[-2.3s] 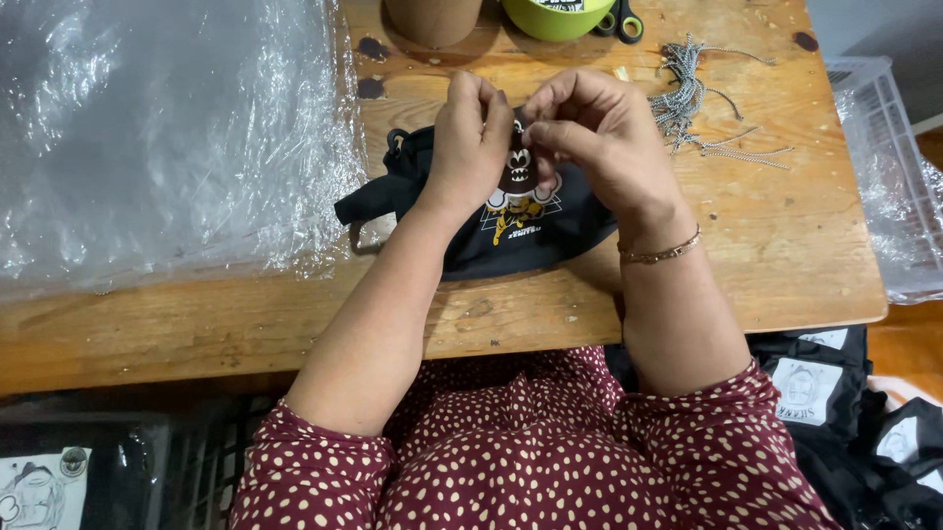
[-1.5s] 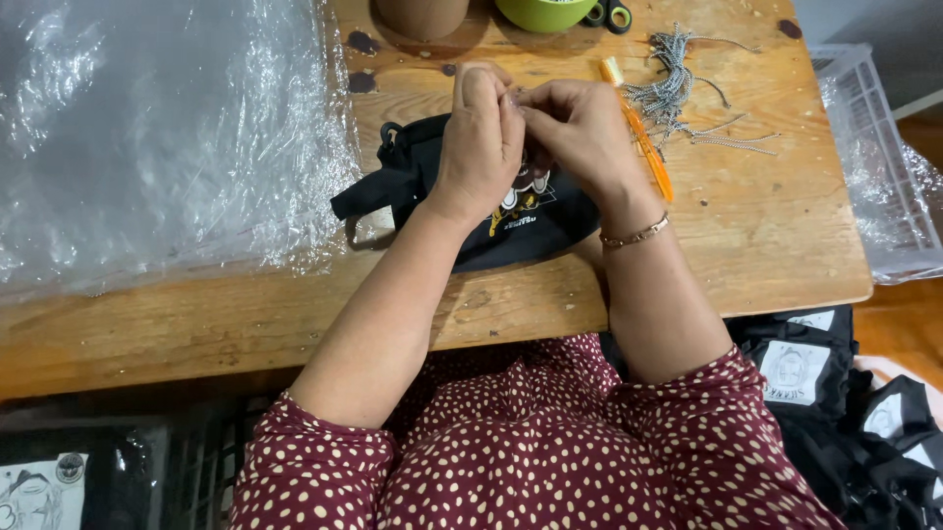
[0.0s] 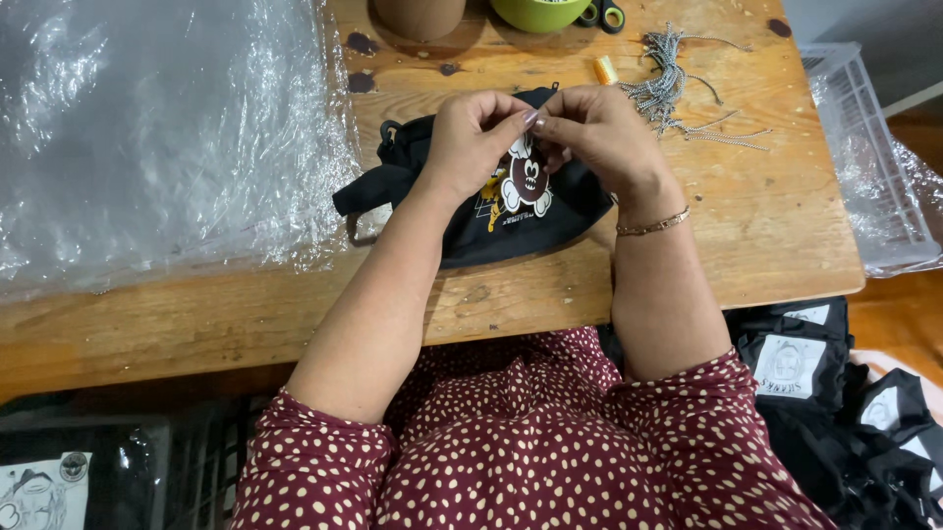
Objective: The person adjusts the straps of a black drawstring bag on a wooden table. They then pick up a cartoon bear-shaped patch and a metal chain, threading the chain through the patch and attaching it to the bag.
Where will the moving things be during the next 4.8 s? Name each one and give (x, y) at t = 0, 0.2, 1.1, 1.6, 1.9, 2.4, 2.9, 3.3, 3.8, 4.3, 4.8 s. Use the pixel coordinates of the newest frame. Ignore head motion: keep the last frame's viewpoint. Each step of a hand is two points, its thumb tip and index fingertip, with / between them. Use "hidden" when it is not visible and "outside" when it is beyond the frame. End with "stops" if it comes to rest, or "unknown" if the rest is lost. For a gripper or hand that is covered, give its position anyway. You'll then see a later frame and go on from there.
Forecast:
brown and white cartoon patch: (528, 178) (526, 178) (518, 174) (519, 173) (520, 174) (532, 180) (545, 178) (547, 184) (521, 185) (520, 184) (528, 167)
thin metal ball chain: (532, 125) (530, 126) (528, 116) (525, 119) (526, 119) (527, 125) (541, 138) (541, 154) (526, 158) (522, 156) (546, 124)
left hand: (536, 117)/(535, 116) (535, 119)/(533, 115) (520, 106)/(516, 109) (521, 107)/(515, 112) (519, 99)/(515, 119) (526, 99)/(522, 115) (529, 142)/(524, 121) (536, 159)/(517, 145) (518, 92)/(529, 103) (536, 82)/(524, 99) (528, 82)/(523, 94)
right hand: (529, 123)/(533, 134) (530, 123)/(532, 135) (542, 103)/(542, 103) (542, 117)/(539, 100) (533, 111)/(533, 110) (523, 121)/(525, 124) (546, 139)/(555, 147) (550, 152)/(548, 156) (525, 162)/(552, 166) (533, 162)/(542, 167) (546, 121)/(551, 137)

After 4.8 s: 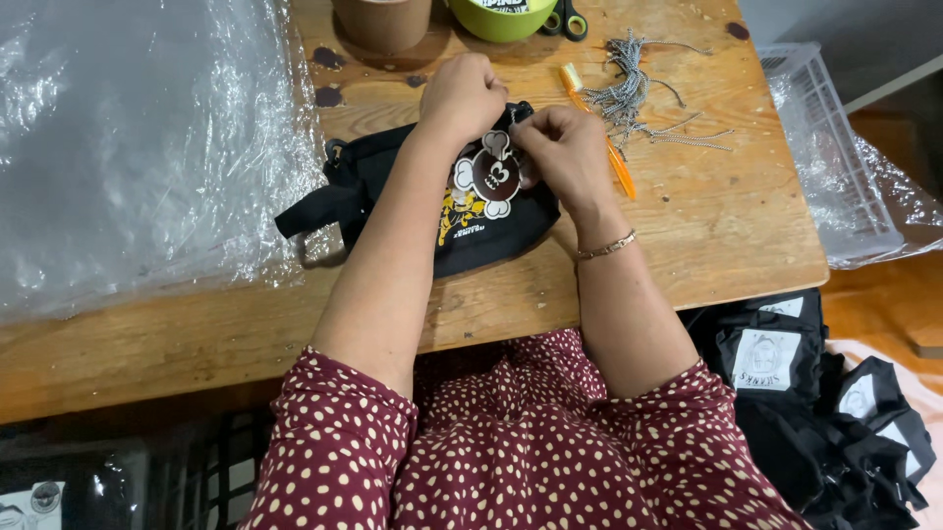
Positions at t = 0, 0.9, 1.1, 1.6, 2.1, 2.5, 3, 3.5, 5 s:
brown and white cartoon patch: (495, 175) (499, 153) (500, 152) (502, 154) (501, 155) (501, 153) (502, 154) (503, 154) (502, 161)
thin metal ball chain: (510, 132) (503, 110) (502, 110) (502, 113) (501, 114) (500, 113) (504, 114) stops
right hand: (510, 130)/(515, 145) (516, 97)/(518, 109) (507, 99)/(516, 108) (509, 109)/(517, 114) (505, 106)/(514, 117) (503, 107)/(514, 114) (505, 111)/(513, 110) (509, 109)/(518, 113) (495, 94)/(504, 93)

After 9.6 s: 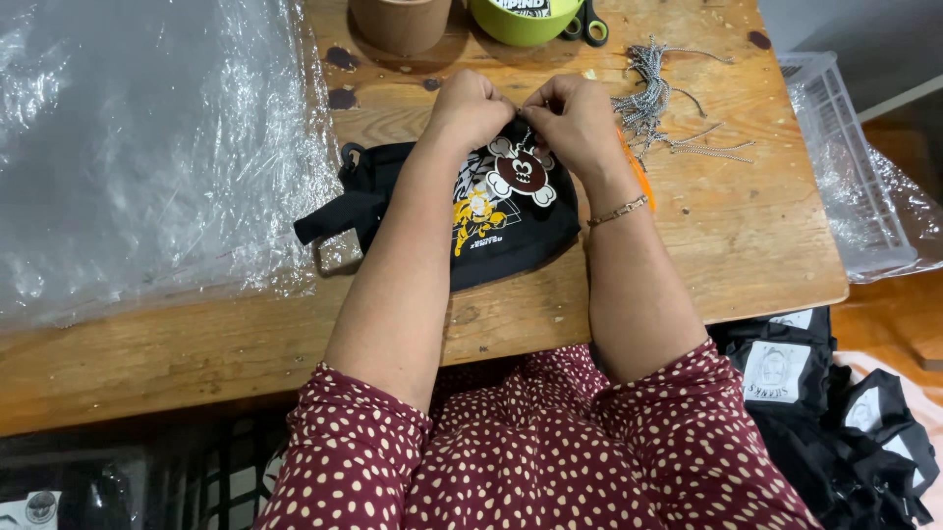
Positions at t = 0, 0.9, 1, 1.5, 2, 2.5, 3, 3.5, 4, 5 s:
left hand: (502, 113)/(488, 119) (501, 113)/(488, 122) (503, 111)/(490, 122) (511, 111)/(519, 101) (512, 107)/(515, 122) (510, 109)/(488, 119) (507, 109)/(488, 123) (505, 106)/(494, 123) (504, 111)/(512, 114) (506, 107)/(496, 123)

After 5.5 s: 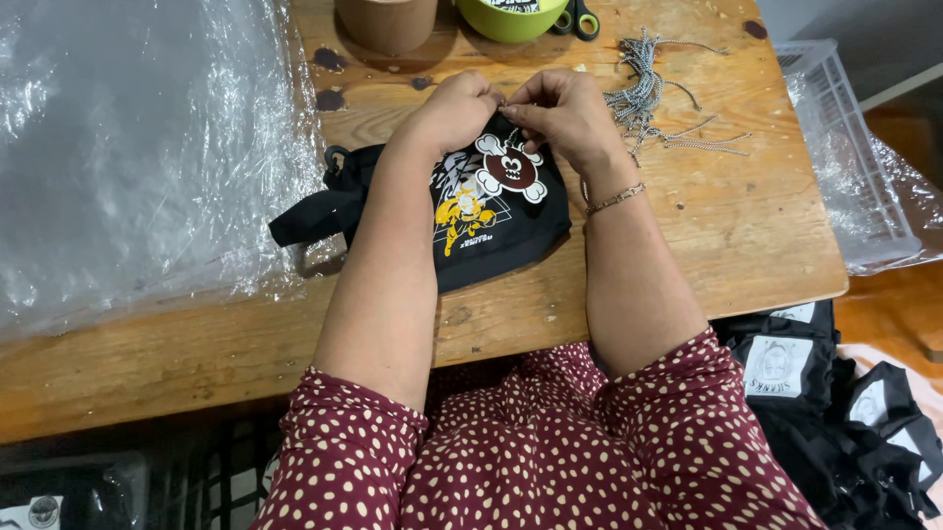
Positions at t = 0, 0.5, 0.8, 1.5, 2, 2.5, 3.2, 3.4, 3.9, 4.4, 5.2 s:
thin metal ball chain: (511, 131) (512, 131) (513, 129) (512, 129) (510, 131) (508, 129) (511, 120) (511, 113) (513, 96) (513, 108) (514, 109)
left hand: (497, 95)/(501, 106) (501, 107)/(485, 119) (499, 109)/(492, 121) (505, 109)/(497, 119) (498, 109)/(496, 120) (498, 112)/(498, 117) (498, 101)/(486, 110) (499, 106)/(494, 110) (501, 106)/(501, 105) (509, 96)/(503, 99) (506, 104)/(508, 99)
right hand: (505, 112)/(514, 111) (508, 113)/(514, 114) (506, 111)/(513, 111) (517, 117)/(506, 110) (509, 119)/(509, 114) (509, 119)/(506, 112) (525, 114)/(525, 101) (534, 117)/(528, 101) (515, 90)/(521, 85) (508, 74)/(520, 66) (508, 74)/(516, 74)

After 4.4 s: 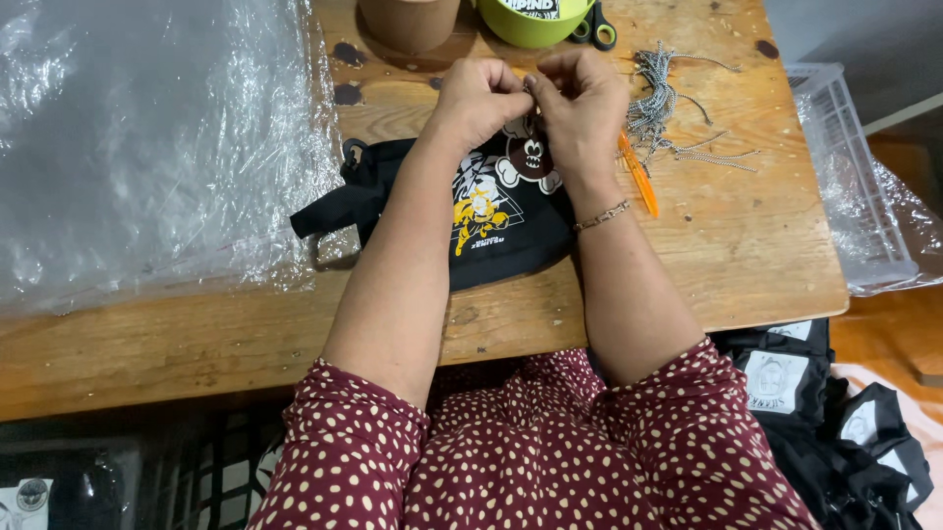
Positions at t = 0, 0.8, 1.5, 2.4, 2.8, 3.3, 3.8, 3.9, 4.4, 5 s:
thin metal ball chain: (530, 112) (531, 113) (532, 115) (536, 97) (525, 93) (528, 92) (532, 88) (533, 86) (525, 84) (532, 81)
left hand: (527, 100)/(521, 102) (524, 108)/(526, 102) (530, 106)/(533, 101) (538, 96)/(523, 110) (525, 87)/(516, 99) (530, 84)/(522, 97) (533, 98)/(514, 116) (536, 92)/(517, 111) (524, 79)/(522, 86) (532, 65)/(529, 77)
right hand: (528, 78)/(541, 71) (527, 79)/(536, 78) (528, 71)/(534, 69) (536, 100)/(541, 94) (523, 147)/(539, 123) (548, 147)/(547, 115) (529, 82)/(534, 92) (532, 77)/(539, 87) (523, 90)/(531, 100) (533, 83)/(526, 96)

